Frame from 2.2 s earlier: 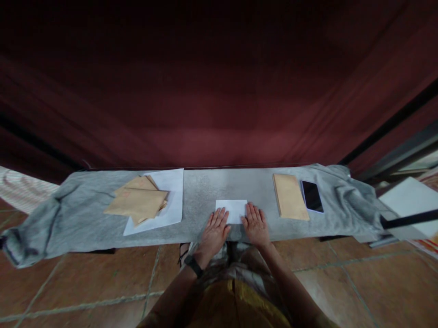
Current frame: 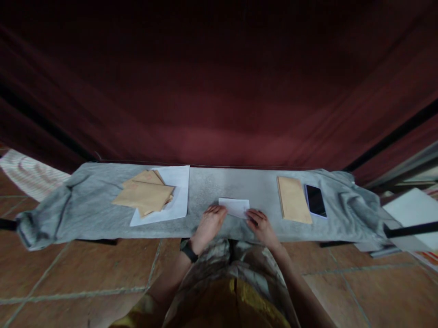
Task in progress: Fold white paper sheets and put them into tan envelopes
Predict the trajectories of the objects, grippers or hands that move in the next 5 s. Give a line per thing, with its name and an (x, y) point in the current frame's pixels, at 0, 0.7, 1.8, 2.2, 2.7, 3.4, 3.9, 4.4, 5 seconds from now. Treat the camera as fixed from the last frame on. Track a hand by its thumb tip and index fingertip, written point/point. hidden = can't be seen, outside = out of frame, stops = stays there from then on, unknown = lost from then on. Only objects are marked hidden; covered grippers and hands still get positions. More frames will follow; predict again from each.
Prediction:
left hand: (224, 213)/(227, 214) (224, 207)/(221, 197) (232, 215)/(234, 202) (227, 213)/(225, 200) (241, 212)/(241, 201) (228, 211)/(225, 200) stops
right hand: (248, 221)/(245, 214) (251, 207)/(249, 207) (236, 213)/(235, 203) (240, 215)/(244, 202) (245, 216)/(247, 203) (237, 212)/(239, 201) (239, 215)/(241, 202) (247, 219)/(250, 206) (233, 214)/(233, 202)

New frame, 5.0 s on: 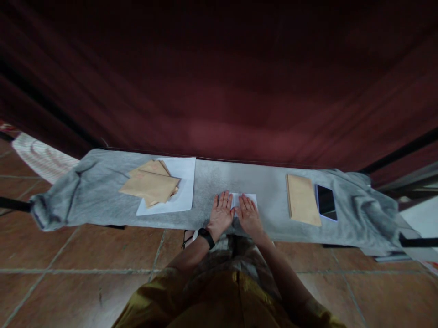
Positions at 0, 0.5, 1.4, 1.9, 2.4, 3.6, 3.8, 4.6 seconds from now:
left hand: (233, 209)/(232, 196) (236, 207)/(234, 195) (243, 210)/(240, 196) (233, 207)/(231, 194) (228, 200)/(231, 193) (229, 212)/(236, 211) (229, 214)/(237, 211) (243, 212)/(239, 198)
right hand: (238, 210)/(239, 198) (242, 210)/(243, 197) (242, 210)/(242, 197) (246, 210)/(249, 198) (250, 213)/(254, 200) (264, 210)/(261, 199) (258, 207)/(255, 196) (243, 210)/(243, 198)

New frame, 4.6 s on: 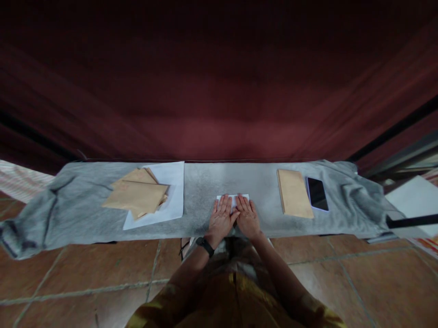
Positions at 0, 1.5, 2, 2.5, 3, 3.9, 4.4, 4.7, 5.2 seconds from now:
tan envelope: (137, 196) (137, 196) (137, 196) (137, 196) (137, 196) (141, 197) (210, 201) (214, 212) (221, 219)
left hand: (236, 213)/(232, 199) (234, 214)/(231, 199) (228, 211)/(222, 198) (220, 213)/(217, 199) (227, 220)/(227, 206) (165, 208)/(167, 205) (229, 225)/(234, 221) (231, 233)/(232, 205) (233, 232)/(238, 205)
right hand: (237, 211)/(235, 198) (237, 211)/(238, 198) (241, 211)/(244, 198) (242, 211)/(246, 198) (243, 211)/(246, 198) (242, 211)/(246, 198) (234, 212)/(226, 210) (241, 217)/(234, 213) (253, 213)/(250, 211)

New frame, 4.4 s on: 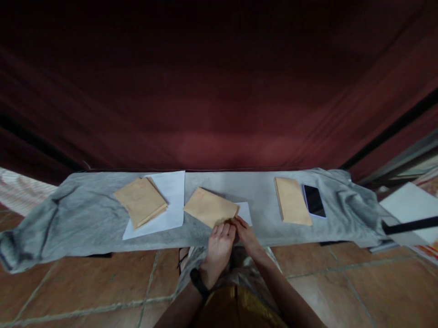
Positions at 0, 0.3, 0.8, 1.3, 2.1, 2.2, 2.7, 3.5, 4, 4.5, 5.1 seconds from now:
tan envelope: (211, 209) (215, 219) (222, 226) (222, 226) (205, 227) (206, 227) (204, 228) (200, 229) (201, 229) (207, 229) (216, 232)
left hand: (229, 233)/(234, 229) (231, 242)/(232, 212) (234, 240)/(238, 212) (230, 243)/(233, 212) (211, 238)/(206, 212) (212, 238)/(207, 212) (209, 238)/(206, 212) (206, 239)/(200, 214) (206, 241)/(201, 213) (211, 243)/(207, 213) (220, 245)/(220, 214)
right hand: (234, 219)/(226, 217) (241, 225)/(234, 221) (253, 220)/(250, 219) (241, 222)/(237, 222) (246, 217)/(249, 215) (247, 217)/(249, 215) (242, 217)/(245, 212) (247, 211)/(248, 210) (256, 210)/(254, 212) (251, 214)/(249, 217) (240, 228)/(236, 231)

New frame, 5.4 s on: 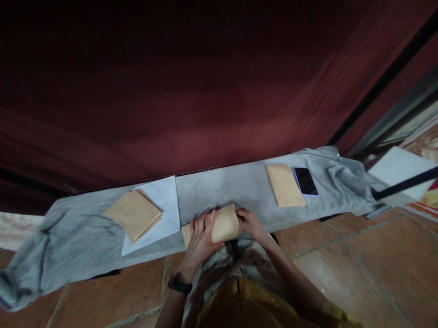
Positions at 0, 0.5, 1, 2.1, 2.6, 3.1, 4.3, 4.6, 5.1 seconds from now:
tan envelope: (211, 228) (211, 226) (214, 223) (221, 202) stops
left hand: (220, 241)/(213, 211) (218, 240)/(213, 211) (218, 236)/(217, 209) (212, 222)/(210, 217) (225, 216)/(223, 211) (212, 213)/(212, 204) (230, 195)/(229, 184) (232, 207)/(232, 195) (235, 230)/(236, 217)
right hand: (236, 219)/(230, 220) (238, 219)/(232, 206) (238, 217)/(236, 218) (242, 209)/(239, 209) (240, 211)/(238, 211) (240, 214)/(234, 209) (236, 218)/(230, 213) (241, 216)/(233, 212) (240, 214)/(234, 210)

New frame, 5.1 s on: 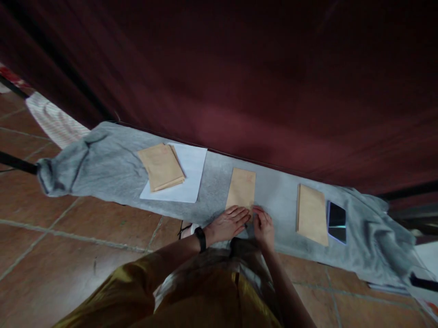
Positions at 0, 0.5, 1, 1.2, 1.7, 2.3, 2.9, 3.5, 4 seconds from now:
left hand: (245, 229)/(251, 217) (243, 230)/(250, 221) (243, 230)/(250, 221) (243, 229)/(250, 221) (242, 230)/(247, 222) (238, 224)/(244, 221) stops
right hand: (256, 217)/(251, 209) (242, 198)/(241, 186) (240, 189)/(243, 178) (240, 193)/(242, 181) (241, 202)/(239, 190) (243, 216)/(239, 203) (246, 197)/(246, 187) (243, 202)/(245, 189) (244, 212)/(244, 199)

